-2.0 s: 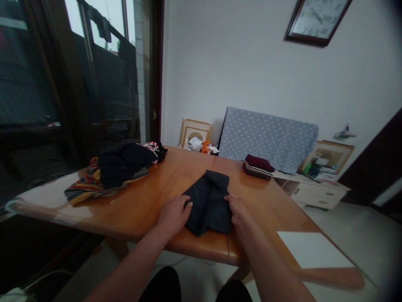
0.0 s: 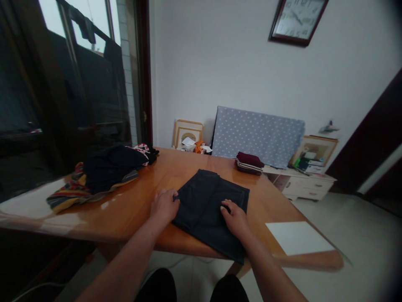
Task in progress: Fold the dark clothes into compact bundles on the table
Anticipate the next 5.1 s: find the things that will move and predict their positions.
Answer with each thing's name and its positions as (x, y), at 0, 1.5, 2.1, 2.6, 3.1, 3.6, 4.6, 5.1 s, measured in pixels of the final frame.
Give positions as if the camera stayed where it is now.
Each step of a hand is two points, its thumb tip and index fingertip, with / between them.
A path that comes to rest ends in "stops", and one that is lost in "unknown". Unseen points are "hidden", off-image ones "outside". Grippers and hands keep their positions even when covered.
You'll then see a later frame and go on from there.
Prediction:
left hand: (176, 200)/(177, 198) (196, 208)/(194, 202) (202, 197)/(198, 196) (202, 195)/(200, 193) (206, 197)/(201, 192) (208, 201)/(202, 193) (209, 207)/(203, 195) (213, 220)/(214, 212)
right hand: (223, 209)/(221, 203) (236, 216)/(240, 227) (238, 201)/(239, 208) (218, 186)/(221, 188) (248, 190)/(250, 192) (242, 195)/(245, 203) (249, 229)/(245, 229) (243, 257)/(236, 253)

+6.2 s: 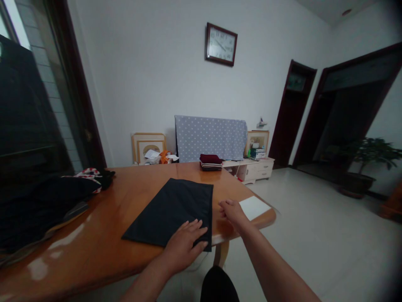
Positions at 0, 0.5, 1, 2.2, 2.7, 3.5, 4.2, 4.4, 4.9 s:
left hand: (206, 247)/(209, 232) (209, 266)/(214, 233) (208, 264)/(215, 234) (204, 241)/(205, 232) (199, 248)/(204, 235) (195, 248)/(201, 233) (195, 248)/(201, 233) (195, 248)/(201, 233) (187, 247)/(192, 231)
right hand: (220, 203)/(222, 207) (209, 186)/(211, 190) (212, 189)/(213, 189) (210, 240)/(200, 226) (208, 238)/(199, 228) (212, 239)/(200, 226) (211, 240)/(200, 226) (212, 239)/(200, 225) (209, 239)/(202, 229)

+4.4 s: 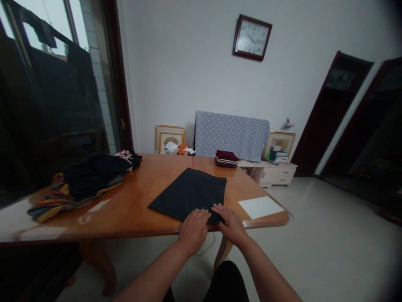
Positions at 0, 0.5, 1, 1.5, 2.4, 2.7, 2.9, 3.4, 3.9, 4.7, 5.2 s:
dark grey trousers: (192, 195) (194, 194) (195, 194) (197, 200) (197, 194) (197, 193) (197, 191) (199, 192) (201, 192) (196, 192) (196, 192)
left hand: (206, 226)/(212, 216) (199, 224)/(204, 212) (154, 206)/(161, 201) (159, 211)/(161, 211) (176, 179)/(177, 181) (176, 180)/(176, 184) (175, 176)/(173, 182) (182, 175)/(181, 173) (193, 187)/(190, 181) stops
right hand: (221, 223)/(212, 209) (219, 221)/(213, 213) (222, 217)/(217, 209) (234, 209)/(230, 209) (219, 182)/(219, 185) (219, 181)/(218, 184) (220, 178)/(222, 184) (220, 179)/(221, 185) (220, 179)/(221, 183) (197, 186)/(203, 182) (206, 186)/(214, 183)

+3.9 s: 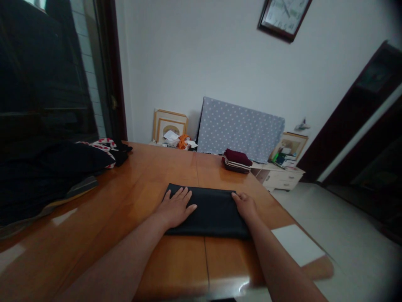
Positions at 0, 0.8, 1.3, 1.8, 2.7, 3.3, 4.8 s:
left hand: (196, 207)/(192, 194) (198, 209)/(193, 194) (198, 209)/(193, 194) (158, 176)/(168, 176) (168, 180)/(174, 185) (183, 191)/(185, 190) (198, 238)/(202, 214)
right hand: (234, 194)/(234, 200) (202, 206)/(210, 196) (215, 206)/(224, 198) unknown

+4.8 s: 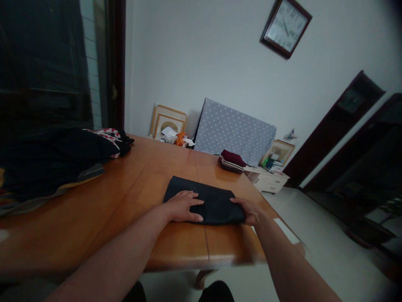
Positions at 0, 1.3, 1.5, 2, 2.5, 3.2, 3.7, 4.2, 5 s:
dark grey trousers: (205, 202) (184, 201) (184, 200) (184, 198) (182, 198) (181, 198) (183, 197) (185, 199) (185, 200)
left hand: (202, 222)/(204, 203) (169, 170)/(176, 179) (173, 172)/(177, 180) (175, 185)/(175, 184) unknown
right hand: (230, 202)/(227, 202) (191, 182)/(192, 182) (203, 185)/(202, 185) (174, 198)/(181, 199) (173, 196)/(172, 200) (181, 195)/(177, 191) (167, 208)/(167, 195) (171, 230)/(167, 212) (194, 189)/(193, 183)

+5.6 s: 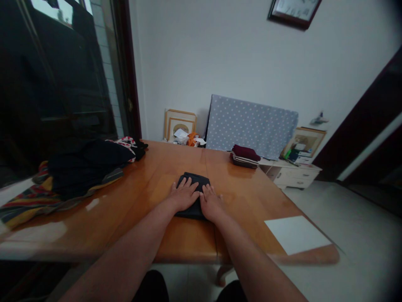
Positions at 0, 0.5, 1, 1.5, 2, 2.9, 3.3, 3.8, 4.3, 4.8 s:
dark grey trousers: (192, 196) (192, 196) (192, 196) (192, 196) (191, 197) (198, 208) (199, 213) (201, 214) (204, 215) (213, 218)
left hand: (199, 193)/(198, 184) (200, 188)/(196, 179) (195, 185)/(192, 176) (202, 225)/(197, 200) (200, 221)/(197, 199) (180, 200)/(190, 200) (181, 205)/(191, 203) (174, 200)/(188, 197) (187, 218)/(187, 198) (192, 225)/(192, 204)
right hand: (201, 193)/(203, 186) (202, 195)/(203, 188) (204, 194)/(206, 186) (222, 193)/(220, 193) (204, 199)/(208, 201) (229, 209)/(223, 202) (227, 212)/(224, 204) (243, 207)/(228, 204) (247, 208)/(233, 203) (256, 209)/(234, 203)

